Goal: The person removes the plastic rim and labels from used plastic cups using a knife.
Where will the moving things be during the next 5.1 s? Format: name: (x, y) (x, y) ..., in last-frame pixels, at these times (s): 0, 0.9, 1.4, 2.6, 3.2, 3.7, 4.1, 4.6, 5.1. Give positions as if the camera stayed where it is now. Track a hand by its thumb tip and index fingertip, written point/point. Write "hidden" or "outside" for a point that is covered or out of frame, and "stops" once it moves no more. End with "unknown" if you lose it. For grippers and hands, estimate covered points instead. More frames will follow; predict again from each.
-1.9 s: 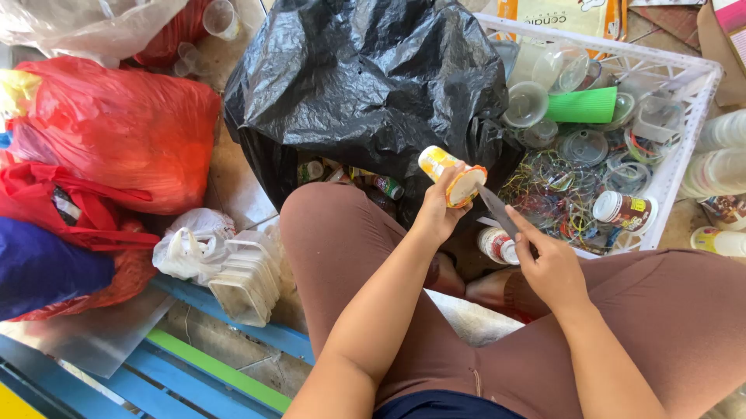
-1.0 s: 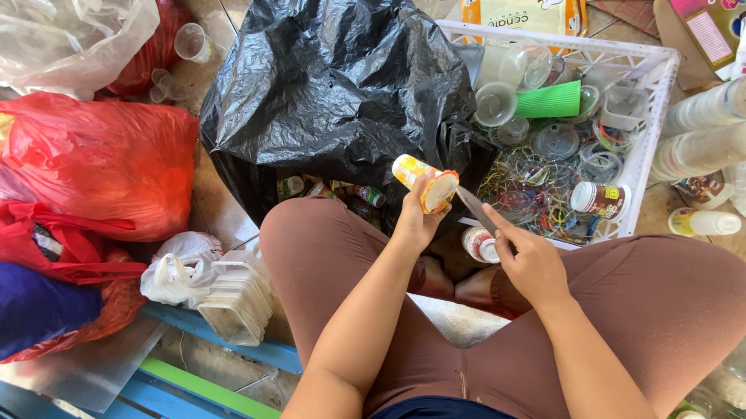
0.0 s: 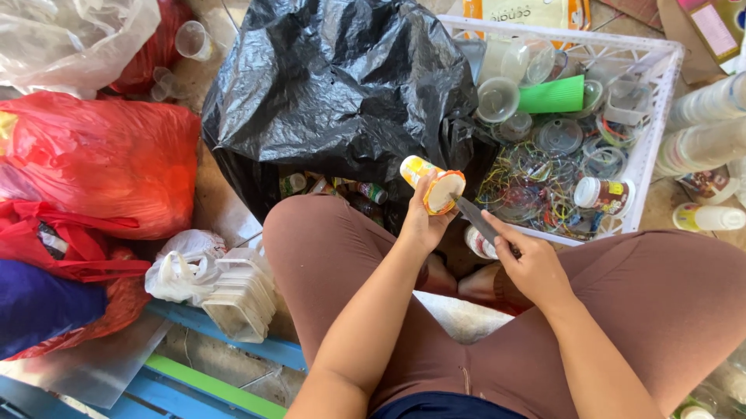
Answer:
steel kitchen knife: (490, 232) (484, 236) (482, 236) (499, 245) (549, 201) (549, 199) (537, 203) (516, 217) (519, 218)
orange and white Ale-ale plastic cup: (431, 183) (430, 179) (430, 178) (432, 176) (489, 206) (494, 205) (486, 178) (489, 174) (493, 175)
left hand: (426, 174)/(440, 174) (421, 172)/(439, 169) (420, 171)/(439, 169) (431, 172)/(446, 168) (474, 188)/(505, 196) (478, 188)/(513, 205) (468, 186)/(497, 197) (463, 183)/(494, 190) (483, 203)/(479, 173)
right hand: (495, 241)/(486, 212) (490, 248)/(483, 218) (491, 247)/(481, 219) (498, 241)/(483, 211) (533, 214)/(562, 170) (520, 219)/(569, 170) (542, 209)/(538, 192) (519, 216)/(515, 228) (522, 216)/(513, 223)

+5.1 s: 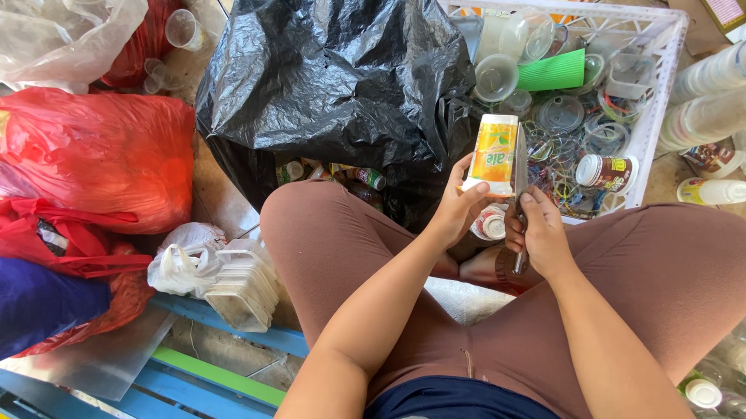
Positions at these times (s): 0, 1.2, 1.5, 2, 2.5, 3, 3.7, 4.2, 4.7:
steel kitchen knife: (520, 198) (519, 204) (512, 210) (502, 215) (501, 213) (498, 220) (505, 218) (509, 211) (503, 217)
orange and white Ale-ale plastic cup: (493, 155) (492, 153) (480, 148) (458, 139) (462, 141) (451, 140) (455, 130) (469, 135) (451, 133)
left hand: (483, 183)/(479, 153) (494, 188)/(480, 154) (485, 180)/(469, 151) (466, 167)/(450, 145) (472, 170)/(451, 148) (466, 165)/(443, 149) (455, 157)/(466, 149) (474, 169)/(474, 153) (465, 162)/(456, 142)
right hand: (523, 195)/(514, 203) (523, 202)/(516, 212) (515, 208)/(507, 214) (504, 215)/(503, 180) (505, 213)/(503, 178) (497, 221)/(494, 186) (505, 216)/(502, 182) (511, 212)/(508, 177) (502, 219)/(501, 182)

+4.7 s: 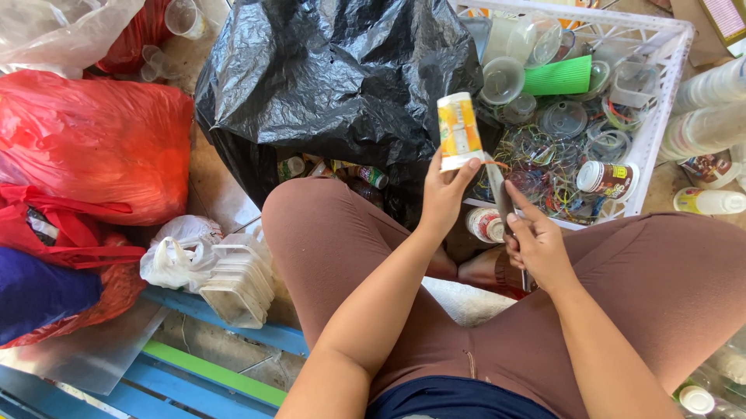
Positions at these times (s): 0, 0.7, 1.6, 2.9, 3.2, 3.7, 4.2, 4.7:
steel kitchen knife: (508, 219) (507, 219) (511, 208) (511, 212) (514, 210) (521, 209) (518, 212) (511, 217)
orange and white Ale-ale plastic cup: (459, 132) (461, 134) (483, 133) (474, 137) (483, 137) (487, 141) (477, 143) (463, 138)
left hand: (472, 162)/(463, 141) (460, 159)/(456, 144) (474, 165)/(480, 157) (491, 170)/(464, 162) (477, 166)/(468, 162) (485, 168)/(497, 167) (486, 169)/(494, 168) (475, 162)/(478, 158)
right hand: (508, 221)/(507, 184) (507, 219)/(504, 185) (512, 207)/(512, 172) (512, 212)/(512, 177) (516, 211)/(517, 177) (523, 209)/(524, 174) (519, 210)/(518, 176) (512, 217)/(511, 181)

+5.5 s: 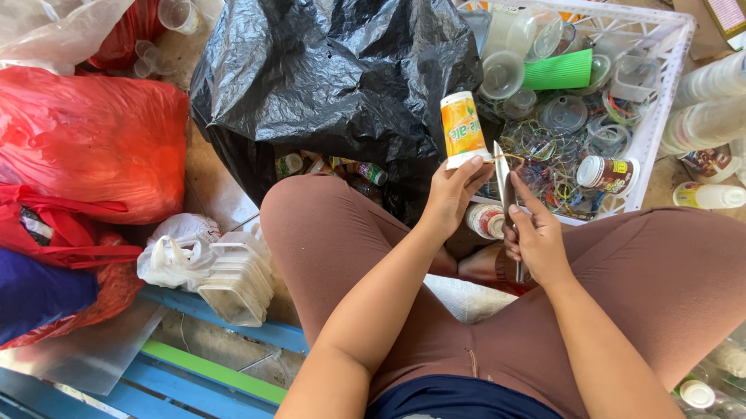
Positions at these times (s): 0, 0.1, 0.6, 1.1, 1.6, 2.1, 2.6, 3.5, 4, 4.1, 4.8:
orange and white Ale-ale plastic cup: (463, 129) (462, 131) (468, 133) (479, 143) (473, 139) (476, 146) (467, 149) (471, 145) (486, 135) (487, 134) (492, 139)
left hand: (475, 159)/(478, 152) (476, 161)/(483, 155) (479, 162)/(488, 158) (490, 170)/(498, 167) (474, 157)/(485, 163) (475, 160)/(487, 167) (476, 167)/(489, 168) (491, 171)/(489, 165) (488, 169)/(473, 152) (488, 169)/(482, 154) (496, 175)/(490, 164)
right hand: (510, 211)/(512, 176) (510, 210)/(512, 175) (513, 210)/(516, 175) (520, 204)/(523, 169) (522, 207)/(521, 174) (514, 209)/(516, 176) (506, 213)/(512, 178) (509, 211)/(513, 177) (518, 203)/(524, 170) (515, 205)/(520, 171) (522, 200)/(531, 165)

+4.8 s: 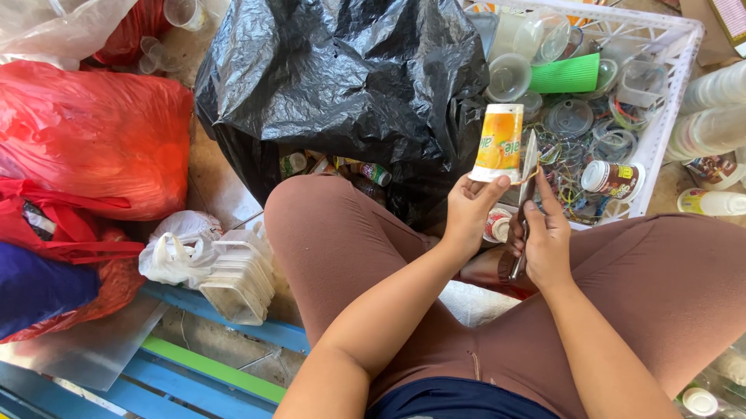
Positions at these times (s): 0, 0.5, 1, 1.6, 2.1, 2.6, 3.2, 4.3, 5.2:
steel kitchen knife: (523, 204) (514, 211) (520, 204) (537, 200) (529, 210) (526, 208) (529, 208) (565, 204) (575, 201)
orange and white Ale-ale plastic cup: (499, 143) (494, 139) (499, 146) (509, 145) (497, 139) (495, 142) (503, 140) (495, 148) (533, 232)
left hand: (502, 179)/(496, 168) (497, 174)/(488, 166) (510, 183)/(484, 169) (503, 180)/(492, 176) (498, 176)/(461, 138) (504, 179)/(463, 137) (497, 173)/(464, 138) (462, 156)/(500, 164) (510, 244)/(526, 201)
right hand: (528, 205)/(538, 170) (516, 213)/(523, 178) (524, 206)/(534, 171) (541, 201)/(554, 164) (531, 209)/(533, 174) (528, 209)/(533, 174) (530, 209)/(535, 175) (577, 193)/(574, 172) (561, 201)/(581, 178)

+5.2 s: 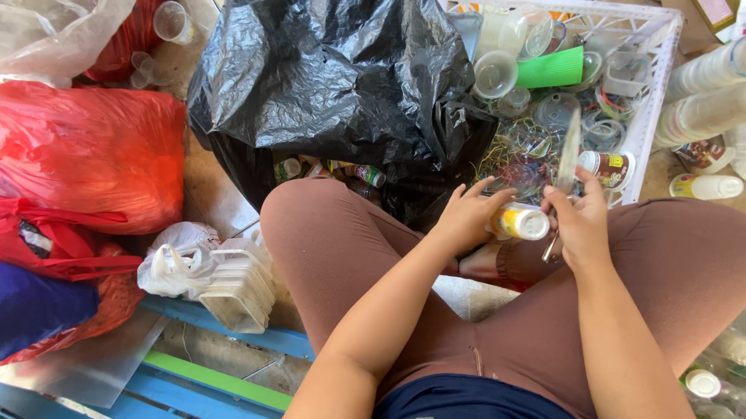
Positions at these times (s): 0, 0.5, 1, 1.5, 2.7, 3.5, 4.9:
steel kitchen knife: (563, 190) (585, 262) (563, 238) (591, 206) (649, 228) (607, 175) (564, 177)
orange and white Ale-ale plastic cup: (521, 221) (482, 205) (482, 205) (482, 205) (482, 205) (482, 205) hidden
yellow-rimmed plastic cup with green label: hidden hidden hidden hidden hidden (351, 155) (498, 162)
left hand: (503, 236)/(516, 192) (467, 233)/(466, 185) (478, 214)/(468, 165) (393, 185)/(381, 169) (381, 143)/(373, 152) (350, 147)/(340, 149) (475, 185)/(460, 185)
right hand: (550, 190)/(568, 166) (588, 270)/(590, 252) (577, 245)/(579, 250) (592, 217)/(589, 202) (630, 247)/(691, 196) (586, 187)/(620, 139) (516, 193)/(529, 189)

